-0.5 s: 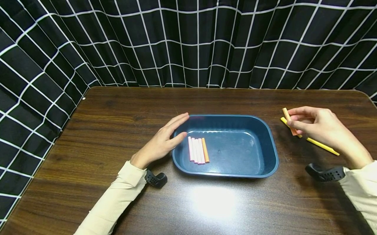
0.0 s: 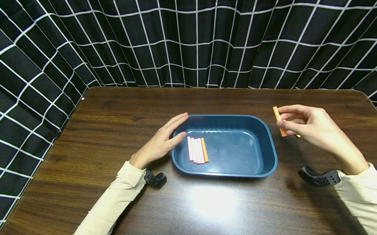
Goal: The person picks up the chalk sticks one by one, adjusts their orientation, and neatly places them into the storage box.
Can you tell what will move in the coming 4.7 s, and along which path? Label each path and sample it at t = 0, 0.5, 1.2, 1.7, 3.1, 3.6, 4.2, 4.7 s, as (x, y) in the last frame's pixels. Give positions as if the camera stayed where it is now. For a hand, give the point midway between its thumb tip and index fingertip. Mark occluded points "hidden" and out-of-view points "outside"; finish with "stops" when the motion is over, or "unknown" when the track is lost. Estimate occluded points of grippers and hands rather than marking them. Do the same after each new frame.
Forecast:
orange chalk stick: (279, 121) (270, 126) (252, 133) (236, 138) (213, 145) (212, 148) (209, 150) (209, 150)
right hand: (278, 117) (271, 120) (252, 128) (238, 132) (217, 139) stops

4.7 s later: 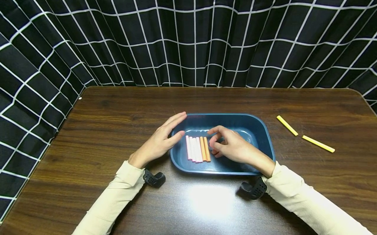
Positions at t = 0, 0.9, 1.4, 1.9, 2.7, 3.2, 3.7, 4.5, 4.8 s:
right hand: (216, 137) (226, 133) (241, 128) (260, 126) (293, 126) (307, 129) (311, 132) (309, 139) (307, 139)

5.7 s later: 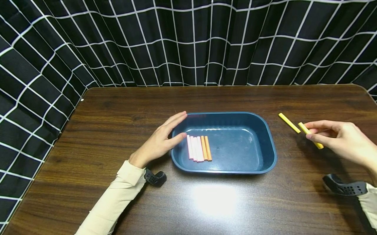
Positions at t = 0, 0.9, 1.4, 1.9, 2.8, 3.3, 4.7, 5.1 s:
yellow chalk stick: (310, 136) (288, 136) (277, 132) (262, 131) (236, 135) (227, 135) (211, 147) (211, 147)
right hand: (301, 129) (285, 130) (274, 126) (262, 125) (237, 129) (229, 128) (218, 137) (220, 135)

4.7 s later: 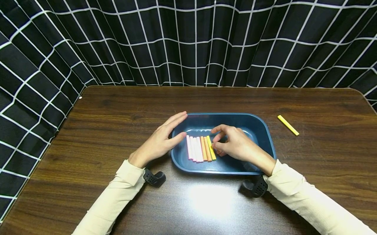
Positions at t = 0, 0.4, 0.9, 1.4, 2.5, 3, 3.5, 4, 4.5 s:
right hand: (218, 137) (220, 136) (228, 130) (247, 122) (279, 117) (282, 120) stops

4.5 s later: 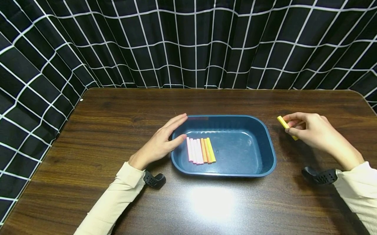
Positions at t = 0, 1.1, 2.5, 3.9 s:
yellow chalk stick: (287, 128) (259, 137) (223, 145) (215, 149)
right hand: (283, 124) (258, 131) (227, 138) (222, 140)

